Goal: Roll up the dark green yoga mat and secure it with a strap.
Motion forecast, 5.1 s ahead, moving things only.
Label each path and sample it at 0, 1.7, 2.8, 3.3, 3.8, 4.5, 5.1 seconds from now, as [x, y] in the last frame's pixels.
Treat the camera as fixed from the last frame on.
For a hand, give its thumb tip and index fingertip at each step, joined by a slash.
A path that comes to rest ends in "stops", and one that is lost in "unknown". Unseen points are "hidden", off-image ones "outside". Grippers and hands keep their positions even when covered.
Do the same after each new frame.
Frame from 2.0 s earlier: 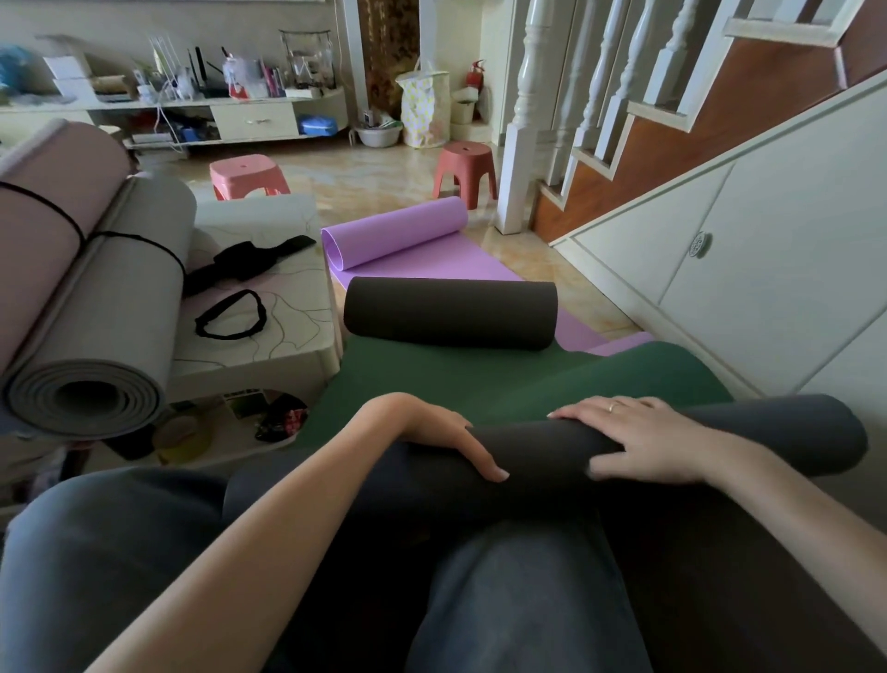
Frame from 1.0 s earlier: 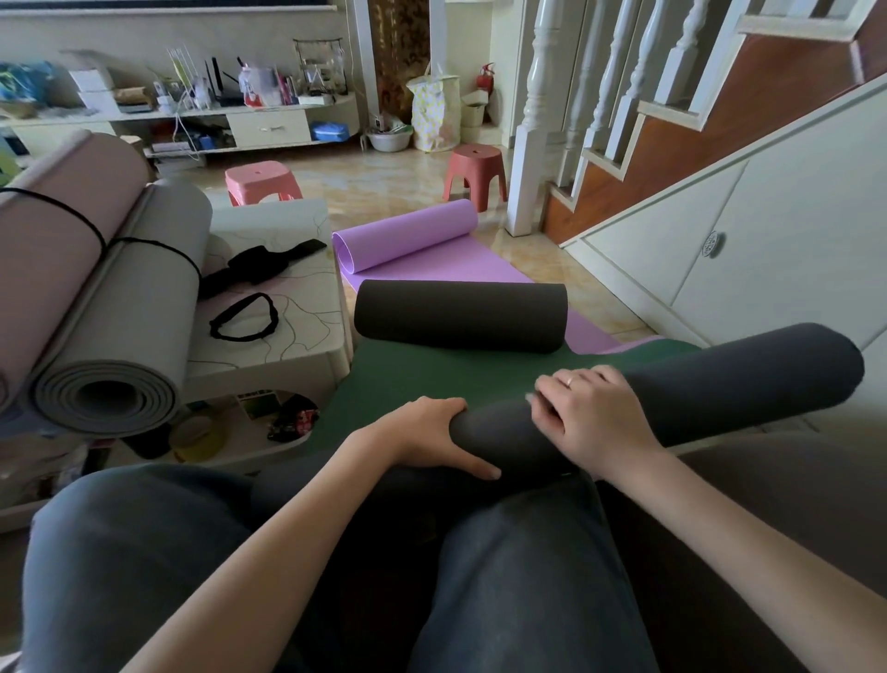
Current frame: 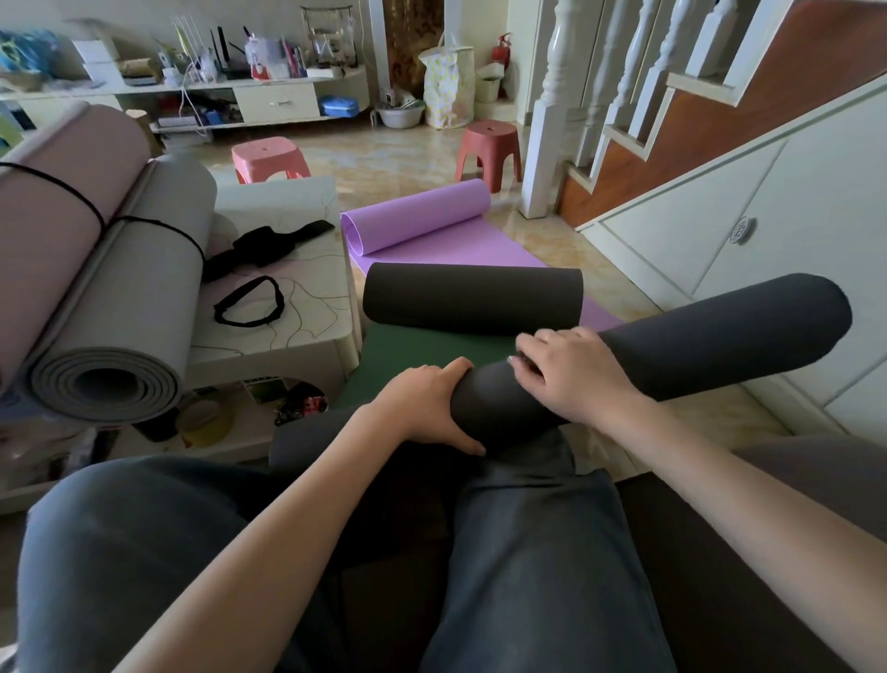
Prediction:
dark green and black yoga mat: [527, 395] [560, 494] [547, 412] [537, 389] [524, 371] [552, 384] [547, 478]
left hand: [484, 450]/[470, 371] [505, 536]/[475, 470] [490, 473]/[467, 389] [477, 454]/[469, 350] [469, 428]/[472, 341] [483, 438]/[481, 368] [476, 507]/[475, 455]
right hand: [513, 351]/[526, 358] [615, 525]/[571, 455] [553, 339]/[595, 363] [522, 352]/[564, 358] [509, 334]/[530, 334] [565, 423]/[532, 339] [584, 515]/[545, 442]

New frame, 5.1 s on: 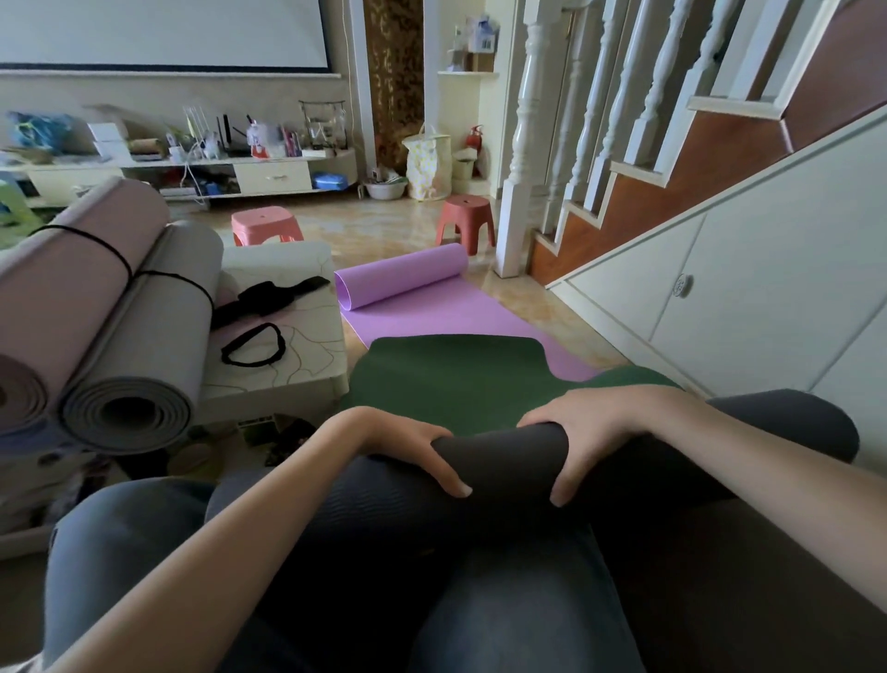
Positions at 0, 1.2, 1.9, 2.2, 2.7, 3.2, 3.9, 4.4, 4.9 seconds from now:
dark green and black yoga mat: [520, 475] [507, 414] [497, 396] [500, 401] [516, 468] [513, 434] [507, 421] [518, 406] [529, 445]
left hand: [462, 499]/[460, 464] [489, 453]/[485, 375] [473, 440]/[460, 376] [476, 438]/[453, 394] [481, 479]/[464, 461] [486, 406]/[479, 390] [474, 450]/[481, 375] [455, 460]/[475, 360] [468, 459]/[499, 396]
right hand: [549, 498]/[518, 447] [495, 351]/[526, 366] [504, 420]/[486, 368] [508, 422]/[487, 380] [540, 470]/[524, 458] [505, 388]/[508, 386] [520, 474]/[498, 368] [538, 442]/[495, 364] [573, 464]/[527, 403]

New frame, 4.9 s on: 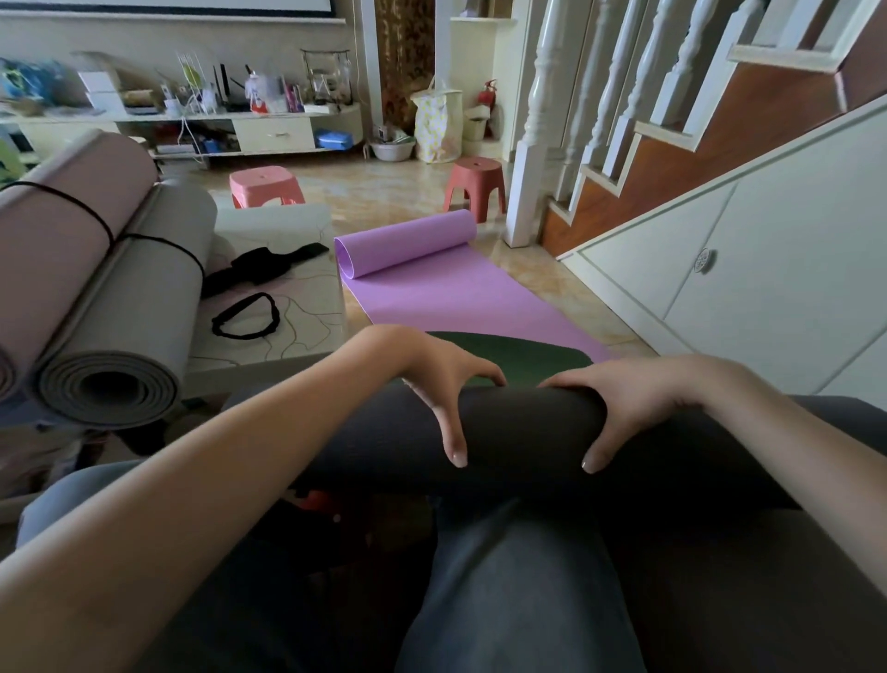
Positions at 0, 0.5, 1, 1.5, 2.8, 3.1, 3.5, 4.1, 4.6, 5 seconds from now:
dark green and black yoga mat: [534, 438] [529, 411] [521, 389] [524, 385] [538, 402] [532, 391] [536, 388] [564, 416] [544, 489] [534, 449]
left hand: [466, 454]/[503, 383] [485, 383]/[497, 356] [473, 428]/[497, 333] [481, 410]/[490, 355] [515, 398]/[510, 349] [464, 427]/[498, 329] [468, 420]/[485, 344] [495, 431]/[496, 368] [480, 485]/[474, 439] [485, 414]/[480, 413]
right hand: [582, 462]/[533, 390] [556, 387]/[533, 356] [537, 344]/[538, 338] [557, 430]/[515, 332] [546, 418]/[546, 358] [544, 386]/[540, 350] [534, 433]/[532, 332] [583, 462]/[565, 354] [573, 511]/[546, 436] [561, 395]/[544, 375]

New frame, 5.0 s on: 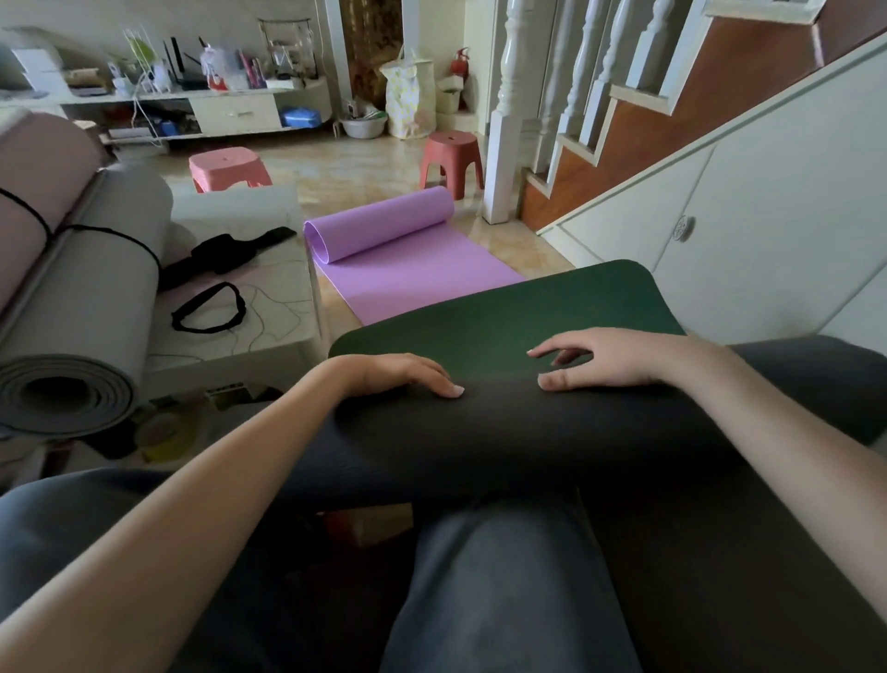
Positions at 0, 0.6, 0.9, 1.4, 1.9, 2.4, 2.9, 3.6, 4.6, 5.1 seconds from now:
dark green and black yoga mat: [513, 430] [507, 394] [509, 386] [515, 374] [519, 386] [505, 449] [474, 405] [488, 385] [471, 443] [478, 442]
left hand: [459, 398]/[457, 395] [497, 390]/[480, 351] [493, 408]/[475, 352] [459, 431]/[495, 307] [452, 434]/[492, 315] [429, 476]/[459, 400] [441, 357]/[448, 348] [477, 382]/[475, 346] [422, 444]/[446, 390] [433, 412]/[448, 397]
right hand: [537, 373]/[521, 353] [532, 307]/[552, 319] [551, 303]/[565, 319] [543, 434]/[516, 323] [546, 442]/[515, 320] [538, 448]/[501, 374] [499, 323]/[515, 352] [499, 345]/[508, 323] [479, 364]/[525, 402] [485, 376]/[508, 385]

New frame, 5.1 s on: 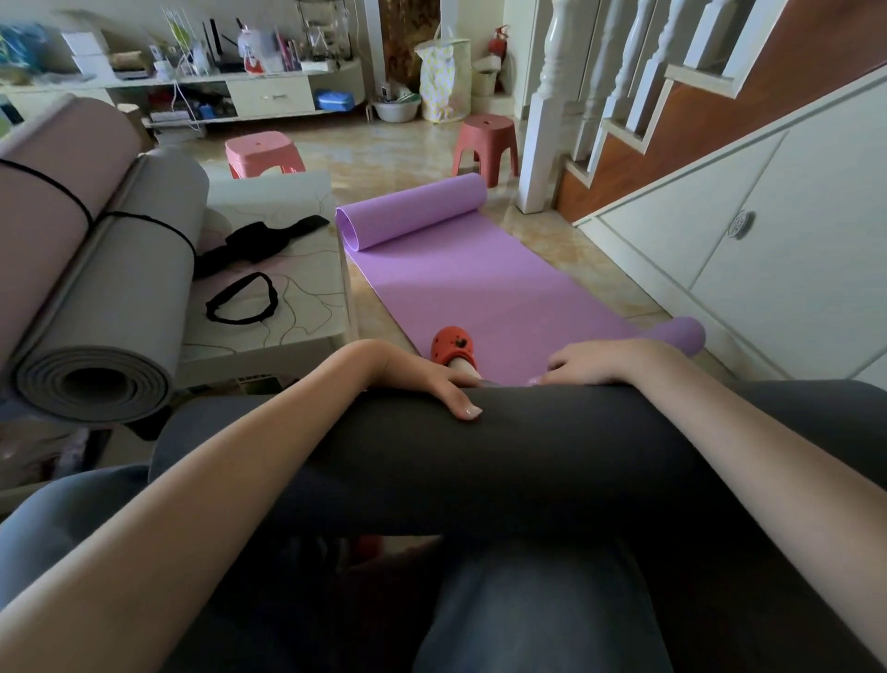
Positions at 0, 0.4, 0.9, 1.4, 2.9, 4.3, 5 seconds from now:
dark green and black yoga mat: [516, 458] [506, 462] [481, 460] [473, 423] [384, 360] [368, 385] [396, 394]
left hand: [471, 426]/[485, 407] [558, 430]/[524, 426] [556, 412]/[507, 431] [545, 370]/[506, 385] [334, 416]/[351, 383] [336, 268]/[337, 245] [357, 289]/[358, 301]
right hand: [526, 387]/[549, 396] [539, 402]/[553, 418] [730, 393]/[775, 379] [732, 351]/[702, 385] [399, 387]/[390, 301] [335, 258]/[347, 244] [369, 295]/[348, 268]

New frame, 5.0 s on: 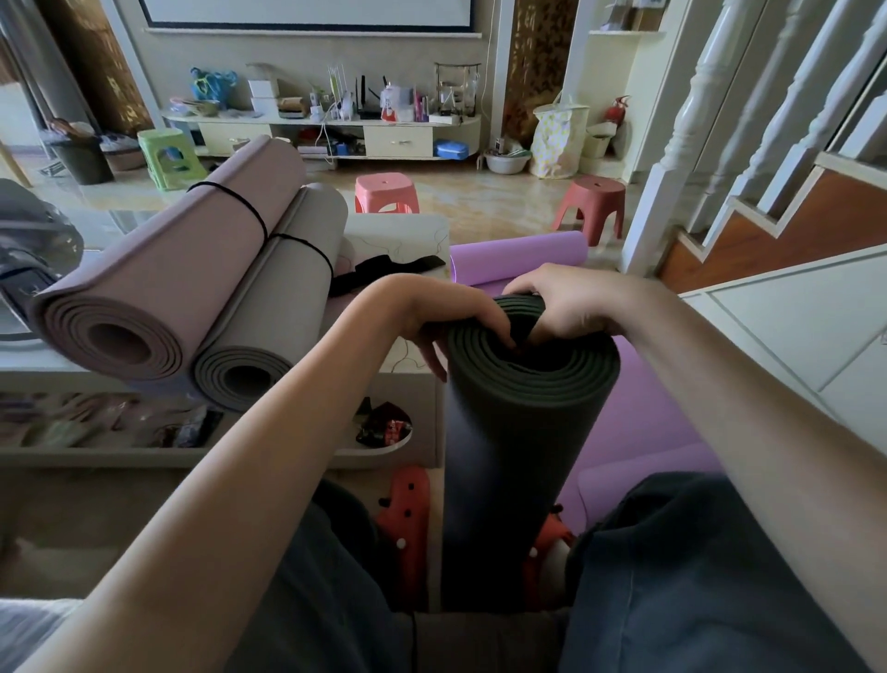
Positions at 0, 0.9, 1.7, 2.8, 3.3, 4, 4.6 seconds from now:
dark green and black yoga mat: [510, 451] [536, 401] [536, 401] [507, 435] [509, 436] [503, 442] [502, 466]
thin black elastic loop strap: [360, 322] [360, 322] [435, 334] [504, 299] [500, 300] [553, 378] [593, 443]
left hand: [504, 346]/[500, 356] [424, 312]/[431, 334] [432, 315]/[429, 299] [465, 331]/[494, 355] [493, 348]/[520, 301] [477, 337]/[446, 352] [439, 362]/[419, 408]
right hand: [515, 354]/[499, 325] [475, 286]/[458, 318] [445, 311]/[449, 322] [505, 290]/[498, 295] [505, 294]/[507, 310] [557, 446]/[589, 411] [504, 532]/[581, 546]

